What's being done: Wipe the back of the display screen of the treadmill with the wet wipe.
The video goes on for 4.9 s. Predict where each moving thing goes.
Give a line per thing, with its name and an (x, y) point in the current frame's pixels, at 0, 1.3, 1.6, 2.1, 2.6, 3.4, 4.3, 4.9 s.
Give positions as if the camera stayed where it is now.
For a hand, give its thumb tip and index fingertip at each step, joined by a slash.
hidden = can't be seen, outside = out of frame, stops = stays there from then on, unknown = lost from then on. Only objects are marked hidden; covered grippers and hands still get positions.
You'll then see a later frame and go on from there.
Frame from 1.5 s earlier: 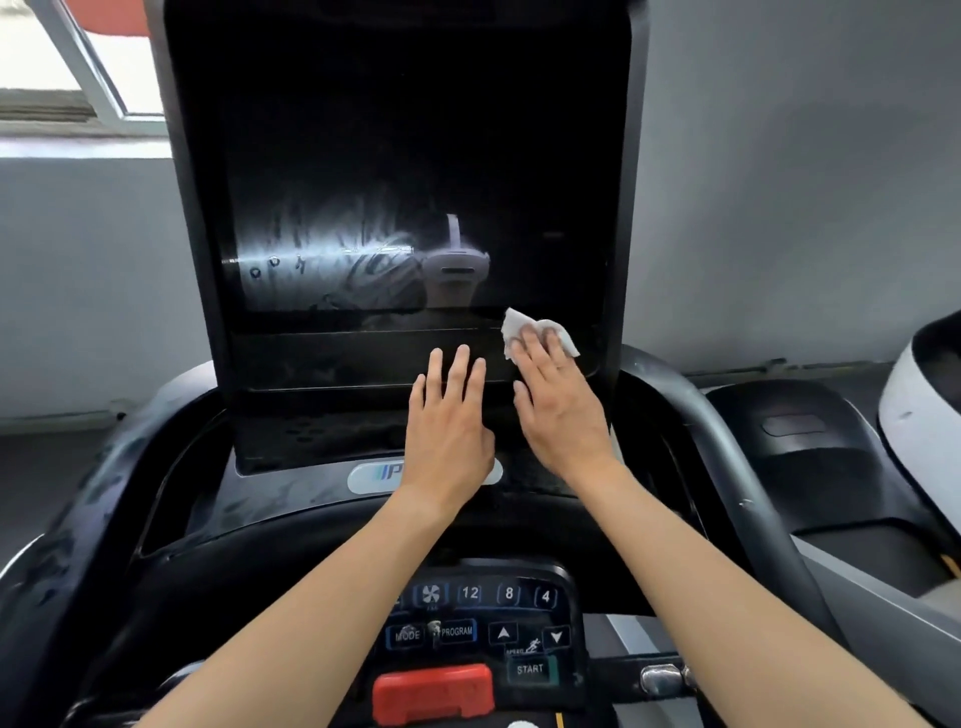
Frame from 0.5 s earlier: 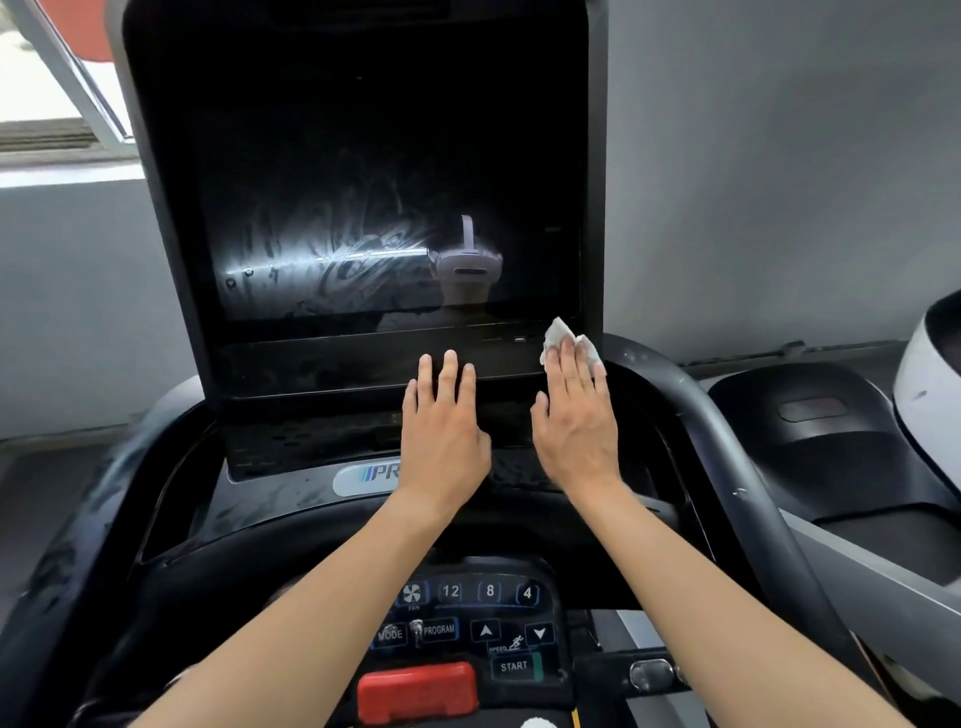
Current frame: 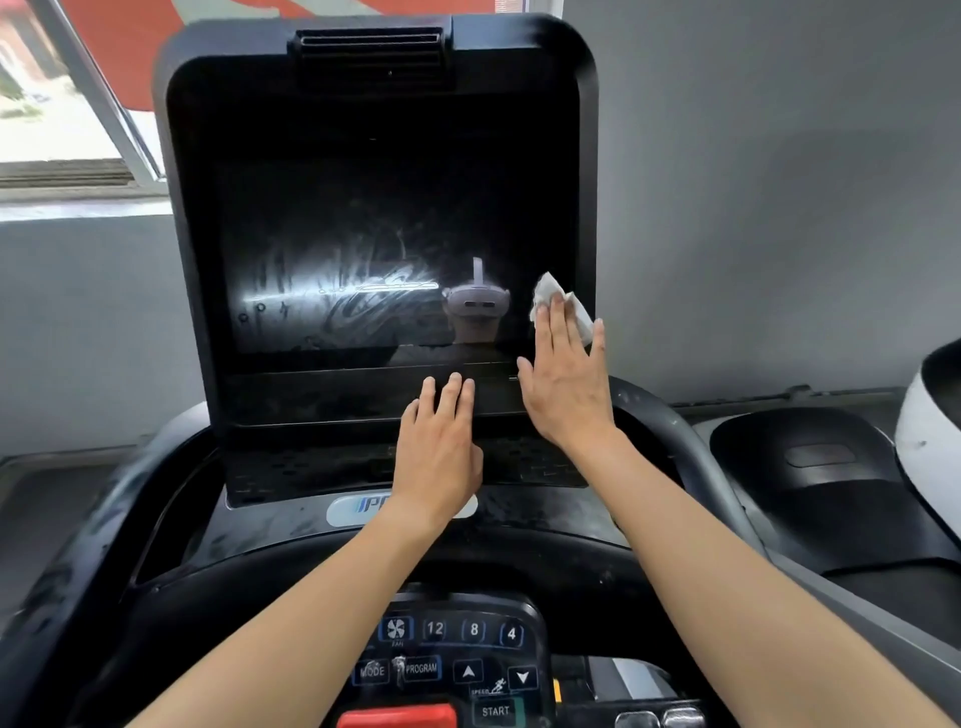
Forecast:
white wet wipe: (559, 305) (555, 354) (545, 381) (572, 320) (597, 216) (585, 109) (604, 140) (599, 219)
left hand: (467, 445)/(460, 385) (476, 459)/(466, 396) (485, 458)/(469, 399) (502, 416)/(490, 397) (541, 300)/(535, 259) (515, 185)/(515, 153) (570, 207)/(553, 154) (579, 320)/(554, 250)
right hand: (527, 357)/(556, 304) (543, 406)/(550, 358) (532, 433)/(536, 386) (583, 373)/(573, 328) (578, 267)/(598, 205) (570, 166)/(568, 115) (585, 182)/(594, 143) (588, 258)/(588, 213)

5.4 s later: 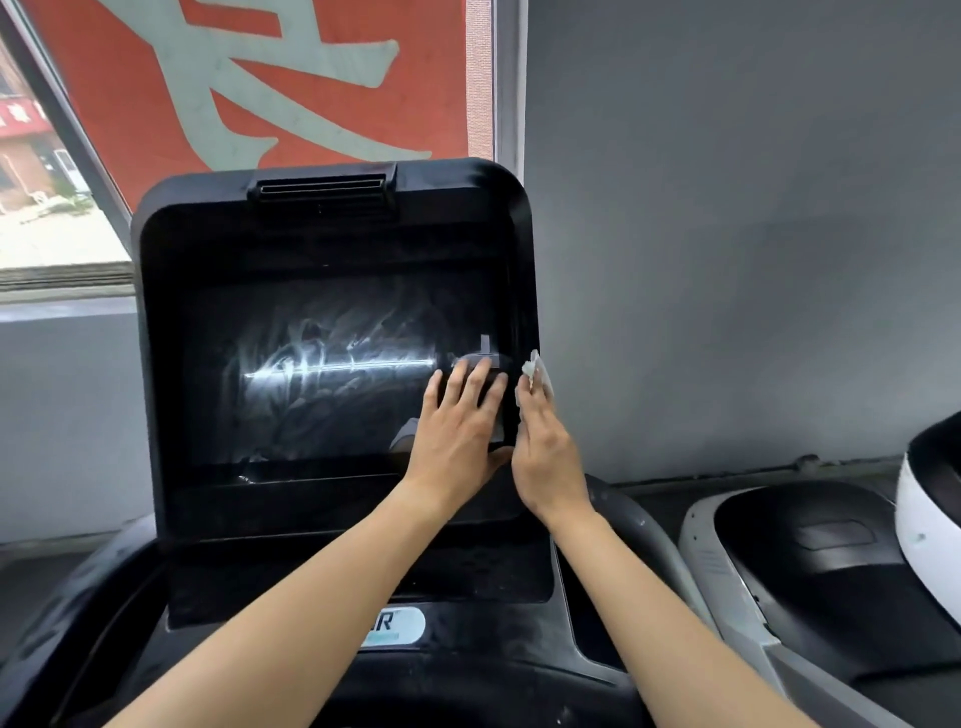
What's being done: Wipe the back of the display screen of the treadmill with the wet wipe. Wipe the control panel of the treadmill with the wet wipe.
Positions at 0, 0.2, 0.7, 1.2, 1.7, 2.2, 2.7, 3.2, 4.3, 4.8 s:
white wet wipe: (536, 374) (535, 339) (537, 393) (536, 414) (534, 449) (528, 445) (528, 464) (527, 465) (523, 537) (508, 589)
left hand: (514, 441)/(495, 370) (517, 464)/(501, 396) (506, 510)/(505, 449) (496, 514)/(499, 462) (466, 529)/(483, 479) (468, 528)/(483, 479) (472, 542)/(480, 489) (462, 556)/(474, 502) (467, 567)/(475, 507) (452, 615)/(443, 571)
right hand: (524, 413)/(528, 365) (527, 382)/(528, 334) (536, 434)/(531, 389) (537, 452)/(532, 412) (537, 480)/(532, 438) (531, 477)/(519, 459) (530, 499)/(518, 476) (525, 507)/(519, 468) (536, 553)/(529, 527) (521, 594)/(508, 596)

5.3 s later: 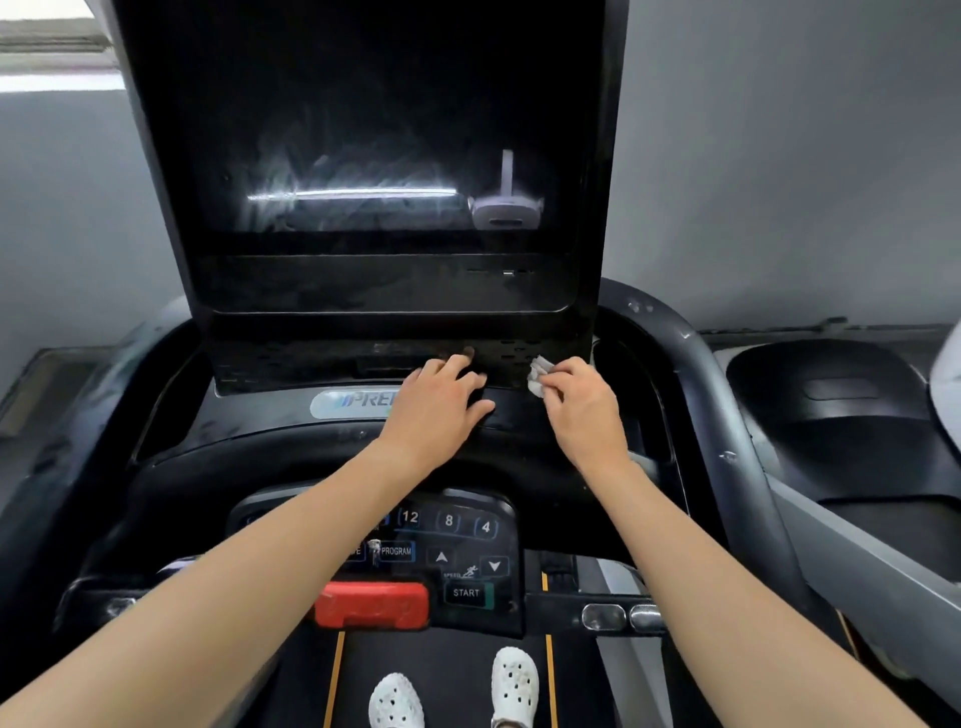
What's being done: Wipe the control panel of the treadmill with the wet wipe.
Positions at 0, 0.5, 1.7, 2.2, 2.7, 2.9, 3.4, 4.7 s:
white wet wipe: (541, 375) (538, 368) (522, 369) (525, 369) (530, 365) (517, 369) (557, 360) (551, 352)
right hand: (547, 383)/(540, 382) (550, 378)/(538, 378) (529, 376)/(526, 378) (521, 376)/(523, 382) (530, 372)/(529, 374) (516, 375)/(517, 378) (558, 367)/(552, 369) (555, 361)/(545, 361)

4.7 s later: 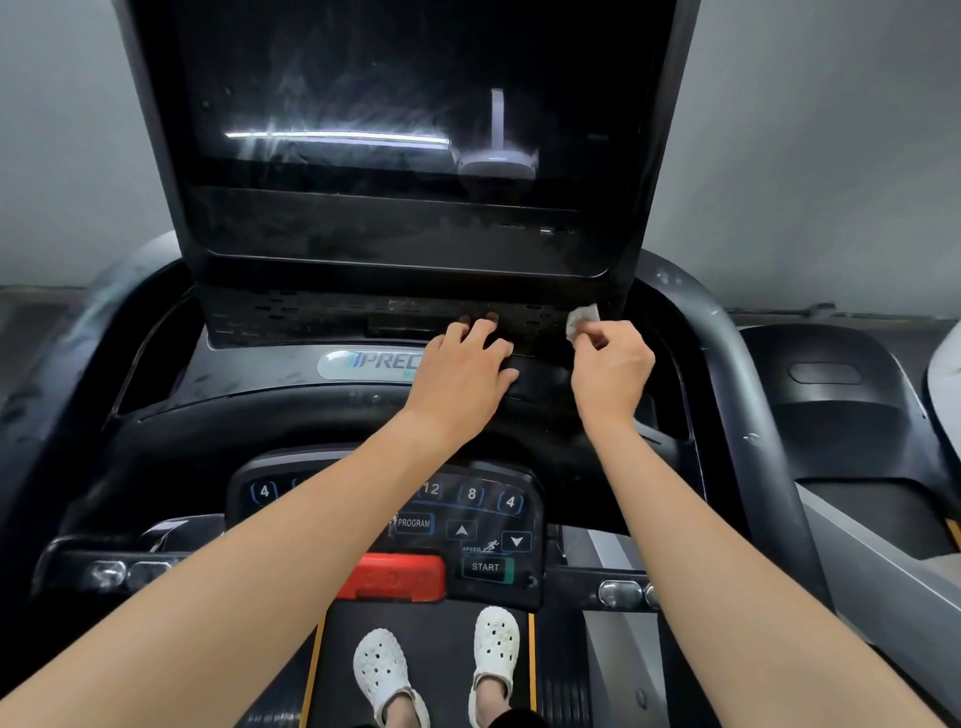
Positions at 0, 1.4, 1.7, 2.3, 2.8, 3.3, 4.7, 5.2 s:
white wet wipe: (581, 321) (600, 314) (565, 314) (603, 325) (602, 350) (611, 350) (569, 315) (543, 335)
left hand: (513, 365)/(505, 339) (523, 369)/(514, 348) (522, 370)/(514, 351) (526, 365)/(518, 349) (523, 367)/(516, 352) (522, 368)/(515, 354) (478, 362)/(472, 330) (477, 361)/(475, 333)
right hand: (585, 330)/(574, 330) (604, 324)/(595, 328) (572, 327)/(563, 332) (605, 339)/(596, 341) (608, 364)/(593, 360) (620, 368)/(606, 375) (570, 326)/(561, 329) (549, 340)/(538, 341)

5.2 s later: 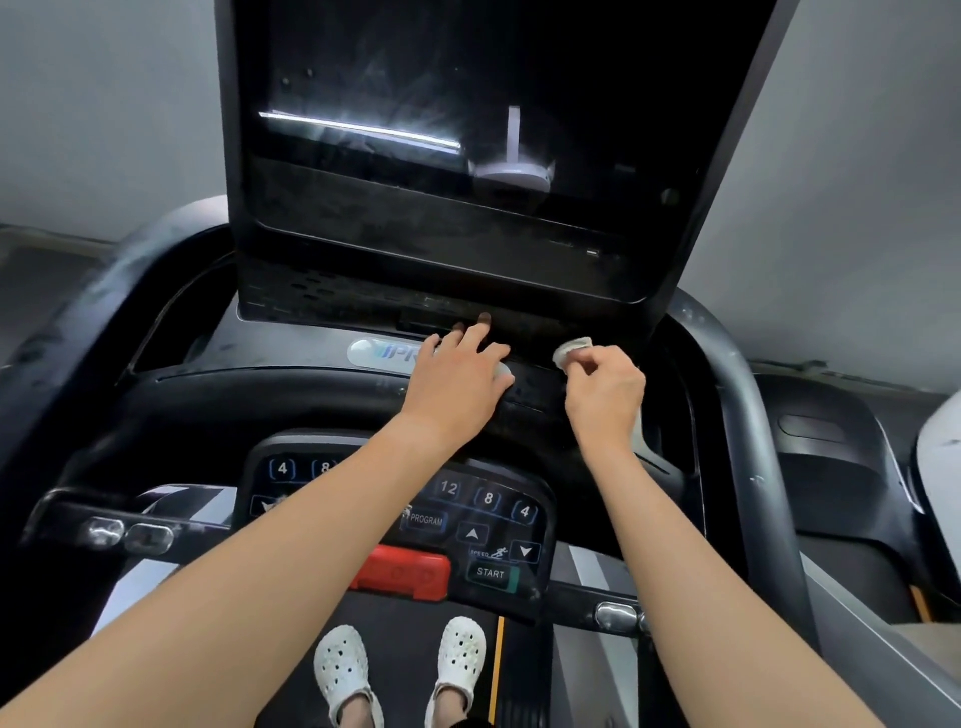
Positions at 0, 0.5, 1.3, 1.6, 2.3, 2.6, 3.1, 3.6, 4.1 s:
white wet wipe: (571, 353) (562, 355) (539, 350) (529, 346) (589, 354) (530, 330) (508, 318) (510, 315) (535, 322)
left hand: (506, 369)/(504, 341) (507, 366)/(504, 341) (509, 368)/(504, 343) (507, 369)/(502, 344) (504, 366)/(502, 341) (508, 369)/(501, 342) (507, 364)/(500, 341) (472, 360)/(454, 322) (473, 358)/(457, 330)
right hand: (576, 358)/(564, 357) (571, 363)/(561, 361) (567, 377)/(548, 369) (551, 374)/(534, 368) (591, 364)/(580, 365) (538, 337)/(526, 342) (521, 332)/(512, 339) (519, 335)/(507, 335) (543, 337)/(530, 343)

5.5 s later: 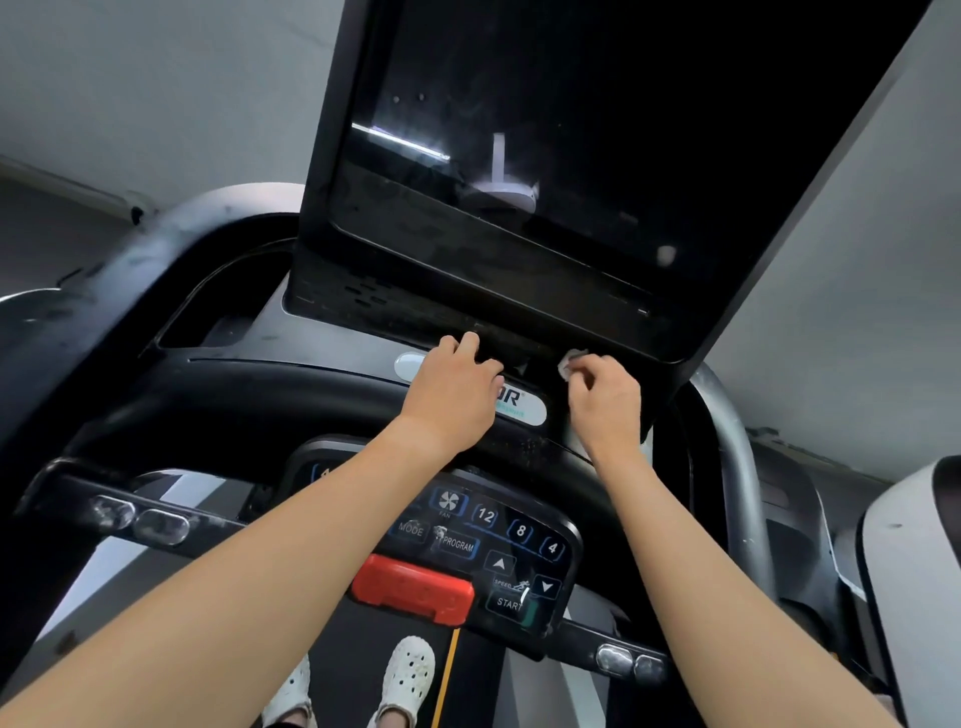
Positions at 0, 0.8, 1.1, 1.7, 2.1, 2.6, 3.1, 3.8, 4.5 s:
white wet wipe: (572, 363) (530, 362) (561, 358) (558, 352) (561, 356) (549, 353) (505, 333) (495, 328) (459, 316)
left hand: (497, 372)/(488, 365) (497, 374)/(492, 356) (497, 374)/(493, 351) (468, 361)/(436, 330) (467, 364)/(434, 331) (467, 363)/(434, 333) (467, 363)/(433, 337) (443, 360)/(430, 325) (411, 351)/(391, 324)
right hand: (581, 375)/(567, 368) (538, 371)/(534, 369) (568, 369)/(558, 374) (561, 365)/(552, 374) (564, 371)/(556, 375) (557, 362)/(549, 368) (514, 341)/(506, 349) (504, 339)/(492, 343) (473, 327)/(460, 333)

